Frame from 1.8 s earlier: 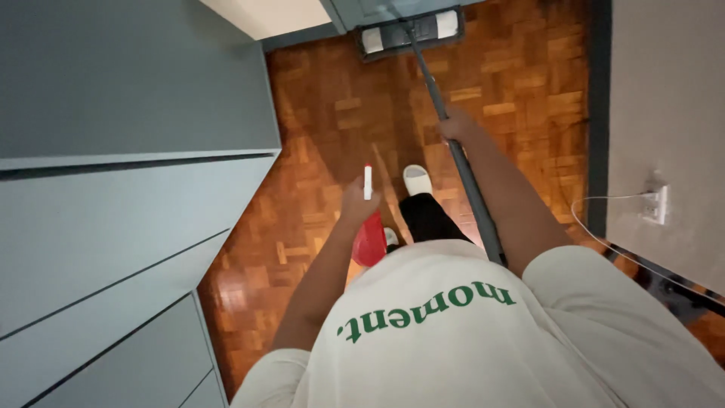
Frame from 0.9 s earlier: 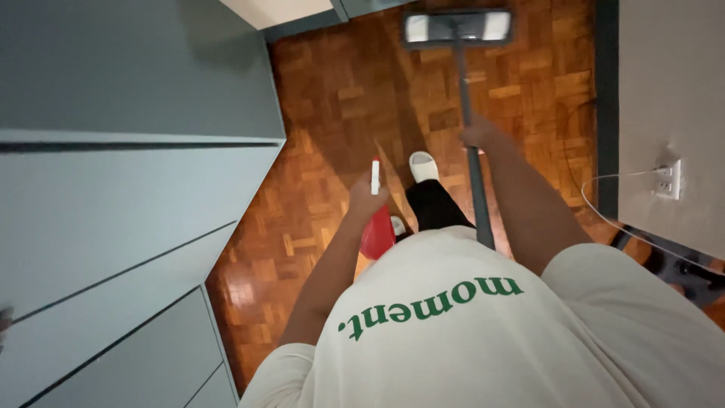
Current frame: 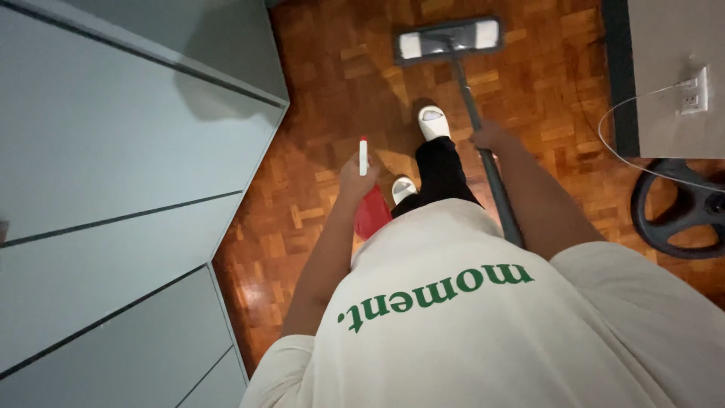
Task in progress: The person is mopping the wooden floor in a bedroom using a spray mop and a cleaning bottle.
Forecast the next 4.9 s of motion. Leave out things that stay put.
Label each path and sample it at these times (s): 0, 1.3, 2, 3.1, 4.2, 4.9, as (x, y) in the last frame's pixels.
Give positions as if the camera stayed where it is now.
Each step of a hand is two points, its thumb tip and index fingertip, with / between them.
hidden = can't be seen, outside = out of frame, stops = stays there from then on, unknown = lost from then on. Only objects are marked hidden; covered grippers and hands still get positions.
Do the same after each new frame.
gray flat mop: (449, 41) (352, 79) (310, 4) (356, 8) (308, 23) (295, 22)
red spray bottle with white nozzle: (369, 201) (356, 211) (343, 179) (320, 195) (312, 195) (294, 189)
left hand: (376, 169)/(370, 163) (345, 176)/(343, 176) (335, 146)/(328, 147) (319, 161)/(311, 156) (312, 164)/(306, 159) (292, 157)/(287, 156)
right hand: (471, 139)/(477, 128) (409, 148)/(413, 151) (360, 77)/(362, 63) (394, 89)/(402, 89) (354, 101)/(360, 97) (344, 106)/(348, 97)

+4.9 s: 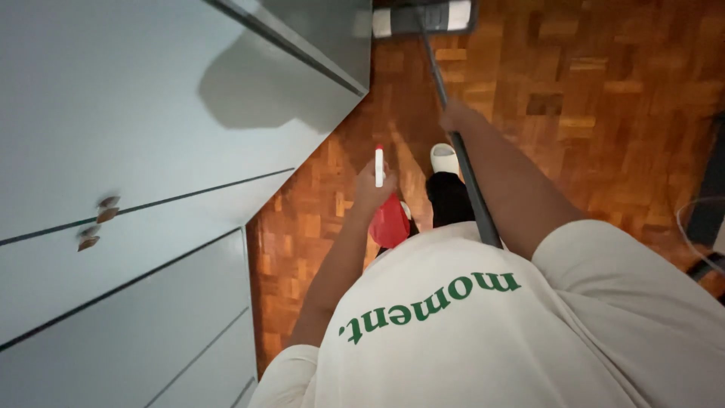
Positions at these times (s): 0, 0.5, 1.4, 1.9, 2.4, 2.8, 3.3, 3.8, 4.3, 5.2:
gray flat mop: (423, 19) (418, 103) (445, 199) (453, 210) (454, 199) (463, 169) (487, 111) (512, 12) (529, 8) (529, 156)
red spray bottle with white nozzle: (386, 210) (364, 249) (421, 319) (432, 333) (431, 308) (417, 273) (407, 232) (443, 193) (448, 207) (426, 286)
left hand: (393, 177)/(387, 173) (375, 223)/(372, 213) (429, 293)/(424, 284) (445, 317)/(442, 300) (449, 290)/(446, 277) (439, 258)/(436, 241) (432, 210)/(429, 194) (461, 170)/(445, 142) (466, 181)/(454, 159) (448, 271)/(440, 246)
right hand: (443, 123)/(448, 113) (434, 203)/(438, 201) (467, 292)/(470, 283) (473, 299)/(476, 288) (463, 295)/(467, 288) (461, 261)/(467, 256) (474, 215)/(479, 203) (502, 130)/(507, 122) (513, 128)/(518, 117) (499, 250)/(506, 247)

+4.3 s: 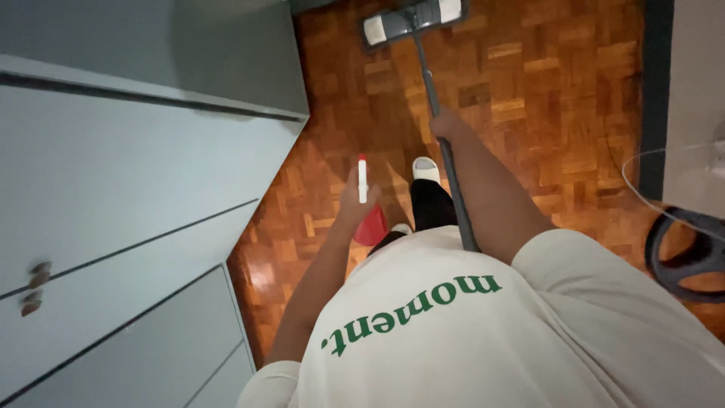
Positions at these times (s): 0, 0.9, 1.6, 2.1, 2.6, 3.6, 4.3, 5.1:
gray flat mop: (413, 20) (451, 150) (470, 210) (447, 246) (386, 263) (372, 231) (333, 147) (319, 177)
red spray bottle with white nozzle: (368, 214) (368, 291) (421, 351) (409, 373) (366, 395) (343, 384) (340, 345) (338, 351)
left hand: (378, 188)/(366, 169) (382, 273)/(373, 251) (436, 335)/(423, 310) (421, 355)/(408, 334) (370, 373)/(362, 357) (341, 361)/(338, 348) (334, 320)/(328, 310) (334, 323)/(327, 312)
right hand: (429, 128)/(435, 117) (449, 243)/(458, 239) (489, 298)/(492, 290) (483, 332)/(486, 311) (437, 342)/(437, 331) (418, 306)/(423, 287) (379, 218)/(382, 203) (383, 251)/(383, 229)

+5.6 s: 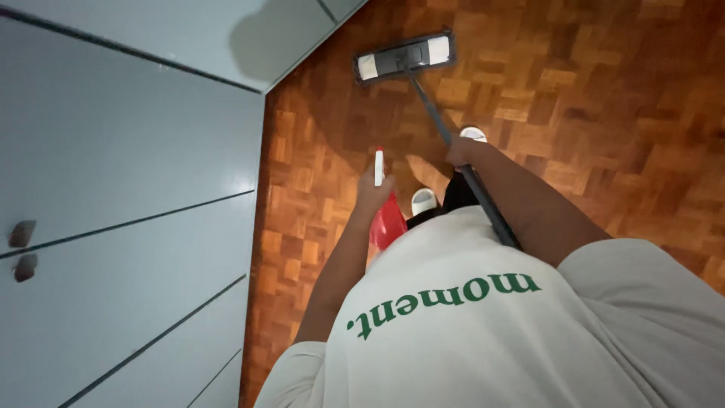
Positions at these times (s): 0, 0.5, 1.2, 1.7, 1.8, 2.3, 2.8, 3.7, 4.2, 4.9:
gray flat mop: (404, 59) (393, 34) outside outside (417, 13) (436, 57) (435, 40) outside outside (480, 74)
red spray bottle with white nozzle: (385, 212) (385, 194) (397, 167) (394, 175) (394, 182) (392, 219) (394, 211) (394, 142) (388, 147) (401, 210)
left hand: (392, 178)/(387, 171) (394, 158)/(386, 153) (398, 134)/(389, 132) (402, 141)/(389, 130) (403, 148)/(392, 140) (400, 187)/(394, 178) (402, 179)/(392, 165) (398, 106)/(390, 105) (393, 113)/(387, 105) (429, 183)/(424, 167)
right hand: (447, 166)/(450, 161) (444, 134)/(445, 118) (429, 67)/(433, 52) (450, 106)/(449, 99) (458, 143)/(458, 117) (466, 163)/(468, 157) (465, 150)/(470, 142) (444, 61)/(452, 55) (451, 86)/(454, 85) (474, 185)/(481, 176)

